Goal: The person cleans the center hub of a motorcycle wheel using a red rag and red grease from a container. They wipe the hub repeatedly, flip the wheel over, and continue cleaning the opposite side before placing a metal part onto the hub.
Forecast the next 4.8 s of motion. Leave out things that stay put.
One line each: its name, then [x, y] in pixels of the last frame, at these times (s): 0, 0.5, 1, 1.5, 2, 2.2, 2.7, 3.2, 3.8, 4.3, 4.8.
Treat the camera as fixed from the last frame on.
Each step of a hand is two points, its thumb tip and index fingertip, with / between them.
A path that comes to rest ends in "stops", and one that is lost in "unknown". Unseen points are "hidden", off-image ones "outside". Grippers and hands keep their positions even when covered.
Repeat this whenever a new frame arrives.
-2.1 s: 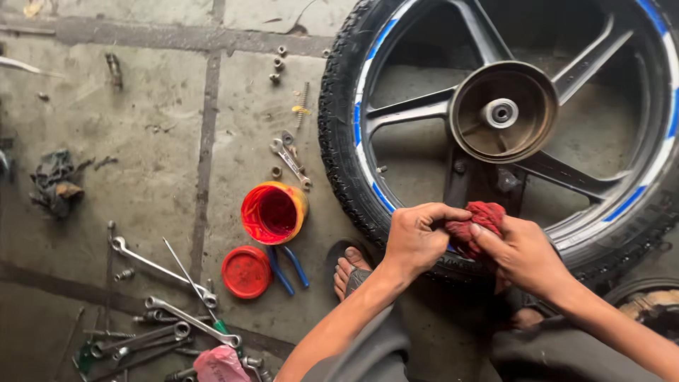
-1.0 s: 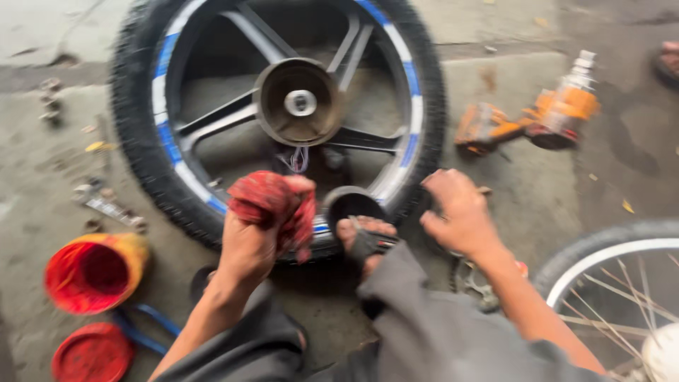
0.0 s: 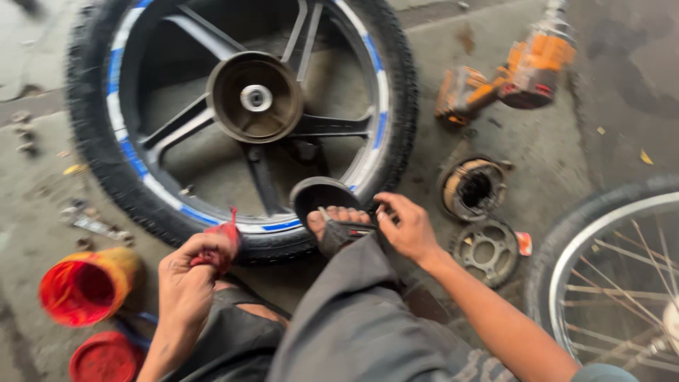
red rag: [215, 247] [190, 290] [151, 306] [151, 306] [151, 306] [151, 306] [151, 306] [151, 306] [151, 306] [151, 306] [133, 245]
yellow tub of red grease: [87, 286] [87, 286] [87, 286] [54, 302] [32, 322] stops
flat metal blade: hidden hidden hidden hidden hidden [363, 261] [363, 261] [372, 285] [300, 252] [247, 194] [325, 146]
left hand: [213, 268]/[224, 251] [206, 298]/[150, 274] [91, 268]/outside [64, 292]/outside [241, 262]/[198, 212] [284, 245]/[253, 202] [352, 269]/[351, 255] [356, 273]/[363, 267] [283, 267]/[288, 253] [199, 253]/[177, 231] [131, 254]/[126, 229]
right hand: [381, 214]/[377, 198] [318, 199]/[305, 185] [339, 205]/[323, 179] [338, 205]/[319, 176] [422, 275]/[394, 226] [472, 293]/[448, 234] [485, 189]/[478, 161] [456, 216]/[449, 184] [401, 330]/[357, 262] [262, 193]/[257, 183] [331, 148]/[334, 140]

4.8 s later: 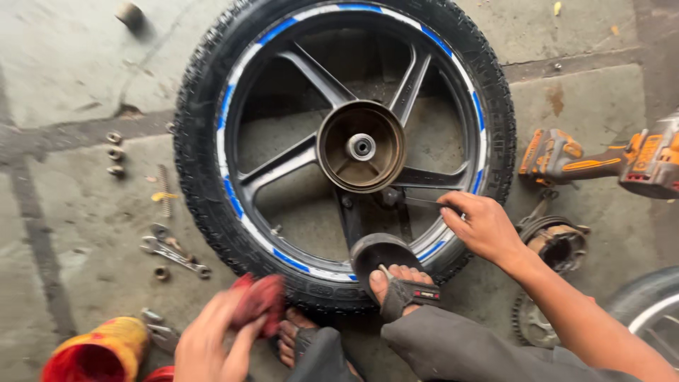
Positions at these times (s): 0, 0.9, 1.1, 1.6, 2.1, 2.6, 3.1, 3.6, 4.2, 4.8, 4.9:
red rag: [258, 302] [368, 128] [357, 139] [380, 134] [367, 138] [370, 125] [357, 171] [241, 208] [242, 217] [282, 217] [287, 211]
flat metal blade: [426, 202] [413, 221] [411, 229] [418, 215] [413, 224] [438, 188] [437, 151] [370, 153] [373, 151] [381, 202] [390, 212]
left hand: [253, 311]/[249, 284] [367, 161]/[375, 140] [372, 151]/[357, 130] [363, 174]/[370, 162] [372, 150]/[358, 133] [366, 159]/[374, 131] [343, 188]/[348, 159] [292, 202]/[274, 207] [296, 208]/[281, 213] [294, 201]/[284, 205] [289, 191]/[289, 196]
right hand: [444, 211]/[443, 201] [430, 227]/[430, 222] [427, 235]/[429, 228] [434, 225]/[433, 217] [431, 232]/[430, 224] [454, 203]/[454, 193] [444, 168]/[440, 157] [383, 161]/[388, 158] [384, 154]/[379, 148] [393, 205]/[393, 199] [403, 212]/[404, 204]

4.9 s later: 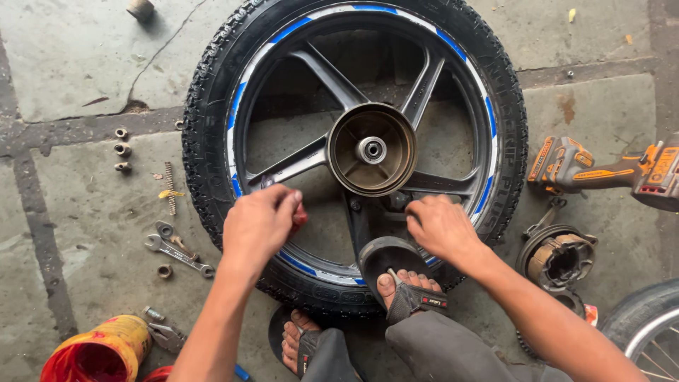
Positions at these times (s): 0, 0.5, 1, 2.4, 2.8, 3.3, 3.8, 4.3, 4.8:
red rag: [295, 214] [383, 191] [398, 137] [389, 137] [388, 135] [381, 137] [375, 153] stops
flat metal blade: [397, 216] [426, 216] [426, 216] hidden hidden hidden hidden hidden hidden
left hand: [298, 193]/[297, 198] [331, 188]/[333, 179] [336, 171]/[332, 152] [369, 216]/[339, 172] [340, 213]/[305, 175] [355, 215]/[320, 172] [371, 212]/[339, 169] [382, 214]/[352, 167] [380, 219]/[345, 169]
right hand: [409, 217]/[410, 208] [441, 200]/[430, 189] [449, 151]/[438, 122] [379, 170]/[372, 141] [374, 174]/[369, 143] [382, 169]/[386, 134] [391, 145]/[398, 134] [377, 156]/[375, 143] [376, 150]/[375, 146]

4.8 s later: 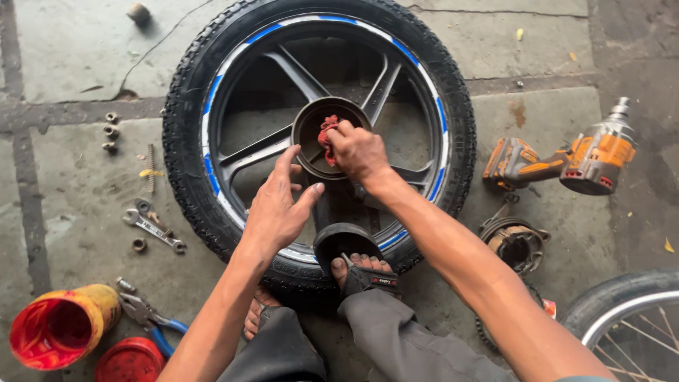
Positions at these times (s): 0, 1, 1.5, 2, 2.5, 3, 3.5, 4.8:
red rag: [330, 138] [340, 140] [320, 149] [363, 176] [408, 203] [330, 252] [316, 261] [315, 260]
yellow tub of red grease: [64, 326] [64, 326] [67, 319] [69, 312] [181, 279] [176, 286] stops
left hand: [321, 189]/[293, 145] [234, 203]/[200, 170] unknown
right hand: [332, 139]/[331, 136] [332, 146]/[336, 133] [324, 148]/[325, 140] [316, 155]/[329, 151] [401, 168]/[390, 181] [318, 228]/[312, 218] [307, 240]/[305, 237] [309, 243]/[307, 241]

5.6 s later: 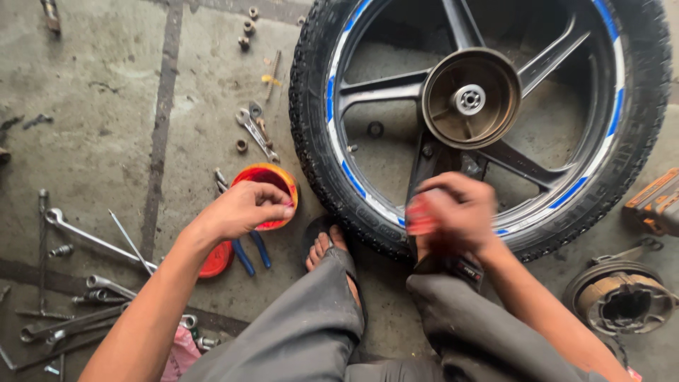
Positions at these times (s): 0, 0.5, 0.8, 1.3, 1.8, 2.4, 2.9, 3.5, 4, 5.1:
red rag: [424, 215] [497, 226] stops
left hand: [290, 213]/[289, 210] [426, 126]/[442, 111] [436, 125]/[453, 104] [444, 130]/[453, 100] [458, 152]/[444, 96] [454, 131]/[453, 92] [469, 150]/[456, 99] [446, 113]/[450, 88] [447, 127]/[451, 105] [460, 156]/[438, 123]
right hand: [429, 193]/[423, 189] [523, 203]/[523, 201] stops

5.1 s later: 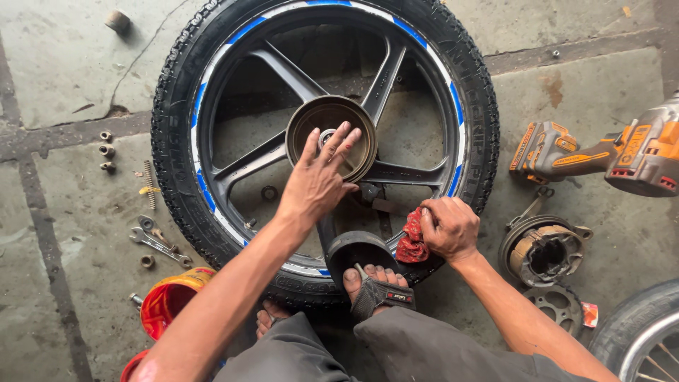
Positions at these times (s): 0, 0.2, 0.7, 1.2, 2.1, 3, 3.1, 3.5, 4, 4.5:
left hand: [357, 189]/[327, 165] [341, 159]/[332, 146] [338, 165]/[341, 146] [332, 164]/[336, 147] [336, 152]/[345, 135] [346, 153]/[331, 124] [354, 154]/[333, 118] [343, 151]/[325, 122] [347, 163]/[344, 142] [338, 160]/[333, 130]

